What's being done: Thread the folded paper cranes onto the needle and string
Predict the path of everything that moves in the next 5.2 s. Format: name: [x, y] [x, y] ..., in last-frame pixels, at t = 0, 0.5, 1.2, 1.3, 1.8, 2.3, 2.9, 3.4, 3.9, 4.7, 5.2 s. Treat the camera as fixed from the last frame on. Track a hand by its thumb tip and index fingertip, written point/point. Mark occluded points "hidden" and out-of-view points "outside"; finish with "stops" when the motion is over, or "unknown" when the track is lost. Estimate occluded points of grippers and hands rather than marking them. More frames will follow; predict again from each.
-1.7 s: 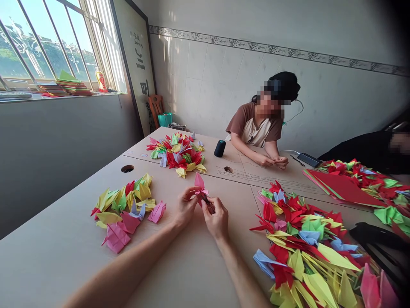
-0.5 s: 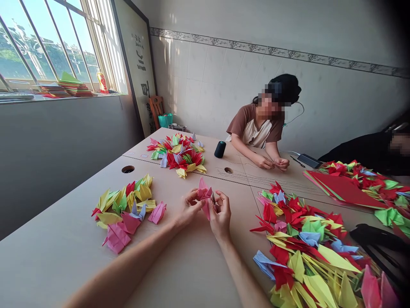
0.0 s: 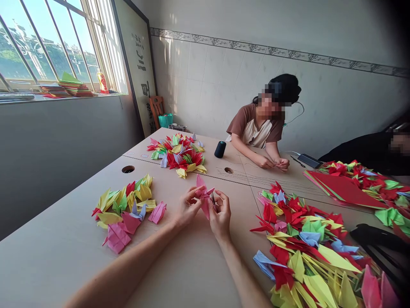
pink paper crane: [204, 194] [205, 195] [200, 190] [200, 190] [202, 191] [202, 191] [201, 193] [196, 184] [197, 185] stops
left hand: [205, 198]/[208, 189] [207, 200]/[211, 193] [202, 196]/[206, 190] [202, 196]/[206, 190] [202, 197]/[207, 191] [202, 199]/[208, 192] [197, 196]/[204, 193] [199, 190]/[199, 192] [199, 190]/[197, 192] [199, 191]/[198, 192] [196, 188]/[201, 191]
right hand: [210, 200]/[215, 192] [212, 200]/[217, 191] [205, 203]/[205, 202] [205, 202]/[205, 203] [205, 202]/[204, 203] [205, 202]/[203, 201] [210, 201]/[211, 201] [205, 203]/[206, 202] [205, 203]/[204, 205] [206, 203]/[204, 205] [211, 198]/[212, 198]

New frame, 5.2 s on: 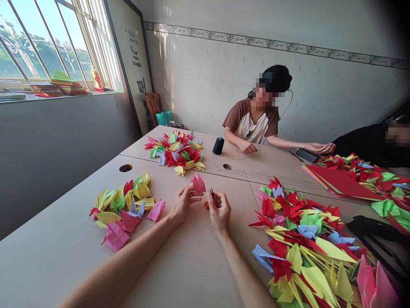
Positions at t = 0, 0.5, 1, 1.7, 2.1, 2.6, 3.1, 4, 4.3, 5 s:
pink paper crane: [198, 183] [199, 188] [200, 190] [202, 185] [203, 194] [201, 192] [202, 192] [201, 186] stops
left hand: [194, 185]/[199, 188] [200, 191]/[201, 189] [199, 193]/[201, 189] [197, 195]/[206, 188] [195, 187]/[202, 186] [197, 185]/[199, 185] [196, 186]/[199, 184] [203, 192]/[199, 178] [206, 194]/[207, 189] [203, 190]/[204, 194]

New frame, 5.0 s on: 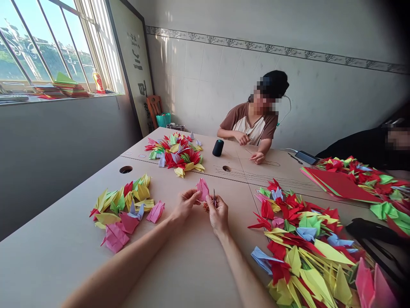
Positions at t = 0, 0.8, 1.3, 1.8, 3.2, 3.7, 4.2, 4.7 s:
pink paper crane: [202, 190] [191, 161] hidden hidden hidden hidden hidden hidden
pink paper crane: [155, 212] [155, 212] [155, 212] [155, 212] [209, 192] [209, 198] [208, 198] [203, 196]
left hand: [203, 192]/[203, 196] [191, 165]/[184, 164] unknown

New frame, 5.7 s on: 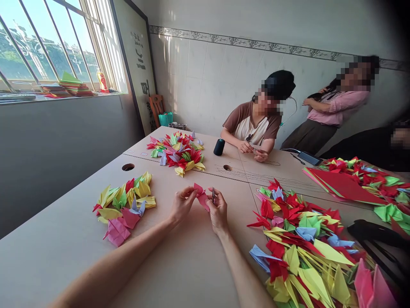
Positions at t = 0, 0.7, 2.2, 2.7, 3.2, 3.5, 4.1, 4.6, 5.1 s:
pink paper crane: [202, 196] [197, 189] [193, 184] [194, 184] [194, 185] [194, 184] [195, 185] stops
small dark thread snips: [214, 196] [215, 195] [203, 200] [204, 200] [204, 200] [204, 200] [204, 200] [204, 200] [210, 198]
right hand: [206, 197]/[209, 189] [208, 194]/[208, 191] [199, 199]/[198, 200] [200, 199]/[198, 200] [200, 198]/[198, 201] [200, 198]/[198, 201] [200, 199]/[197, 201] [200, 198]/[197, 201] [204, 196]/[204, 193]

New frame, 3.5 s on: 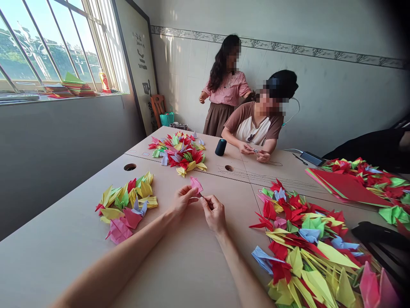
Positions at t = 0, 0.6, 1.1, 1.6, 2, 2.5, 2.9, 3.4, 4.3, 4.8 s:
pink paper crane: [196, 185] [197, 186] [197, 186] [198, 188] [206, 190] [197, 191] [193, 188] [194, 188] [174, 153] hidden
left hand: [197, 188]/[198, 190] [197, 188]/[199, 191] [197, 188]/[199, 191] [199, 191]/[202, 192] [202, 194]/[201, 195] [202, 194]/[206, 195] [196, 189]/[199, 191] [197, 190]/[199, 192] [183, 154]/[177, 154] unknown
right hand: [202, 199]/[200, 202] [202, 199]/[199, 201] [202, 199]/[199, 201] [206, 197]/[206, 194] [207, 197]/[207, 198] [202, 199]/[202, 196] [201, 200]/[200, 199] [201, 199]/[199, 201] [205, 197]/[204, 201] [206, 196]/[205, 200]

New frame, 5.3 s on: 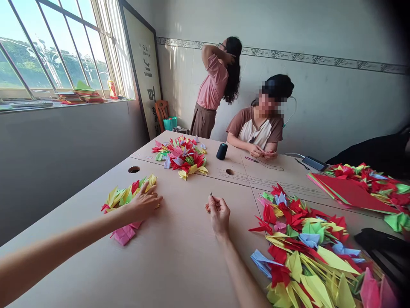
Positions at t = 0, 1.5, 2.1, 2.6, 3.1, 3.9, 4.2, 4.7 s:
left hand: [156, 208]/[162, 205] [205, 197]/[203, 188] [203, 199]/[204, 201] [202, 198]/[205, 199] [199, 196]/[205, 196] [201, 199]/[198, 196] [203, 200]/[202, 197] [201, 198]/[201, 193]

